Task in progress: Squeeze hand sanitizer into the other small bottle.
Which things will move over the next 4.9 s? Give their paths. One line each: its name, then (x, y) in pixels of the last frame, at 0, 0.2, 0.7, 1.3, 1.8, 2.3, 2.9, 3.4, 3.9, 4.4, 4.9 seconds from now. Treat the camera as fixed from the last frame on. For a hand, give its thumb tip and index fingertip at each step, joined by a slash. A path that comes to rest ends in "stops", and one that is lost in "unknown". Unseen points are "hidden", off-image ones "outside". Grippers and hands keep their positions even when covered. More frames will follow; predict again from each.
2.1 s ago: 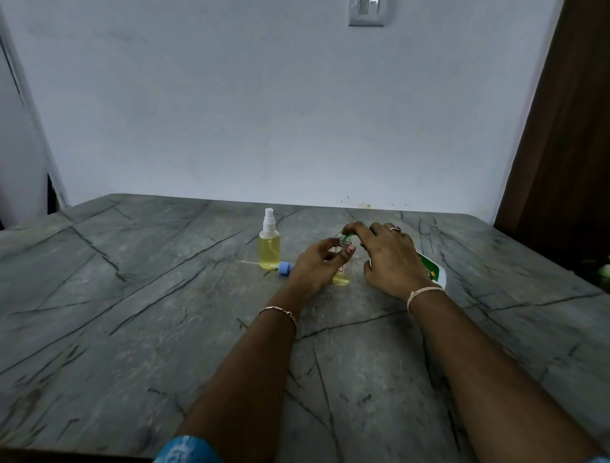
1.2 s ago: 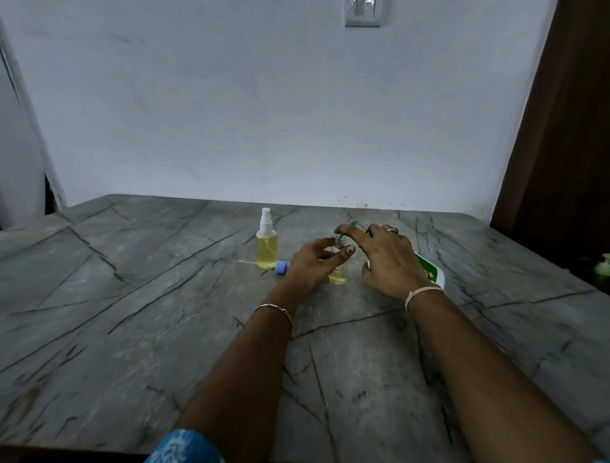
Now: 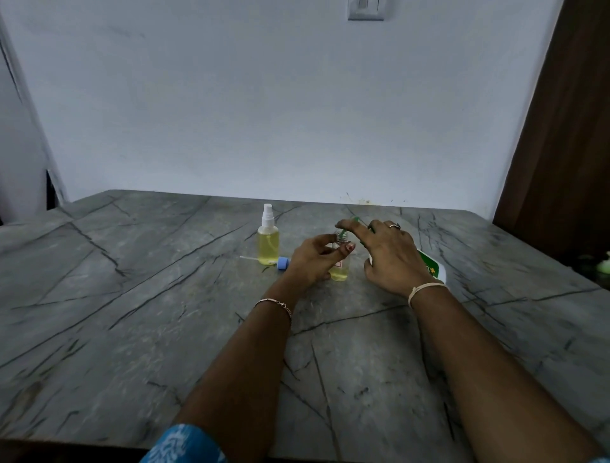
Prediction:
left hand: (352, 242)/(340, 235) (353, 242)/(341, 235) (351, 244)/(342, 242) (353, 282)/(340, 236) (354, 277)/(340, 236) stops

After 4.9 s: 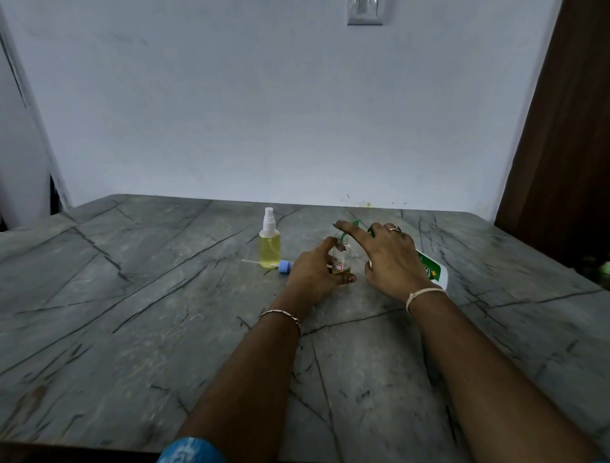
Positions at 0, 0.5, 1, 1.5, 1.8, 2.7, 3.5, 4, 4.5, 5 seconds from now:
right hand: (364, 260)/(341, 215) (363, 260)/(344, 223) (363, 259)/(346, 224) (365, 258)/(349, 223) (365, 259)/(345, 220) (366, 259)/(348, 223) (356, 278)/(344, 205) (365, 261)/(350, 221) stops

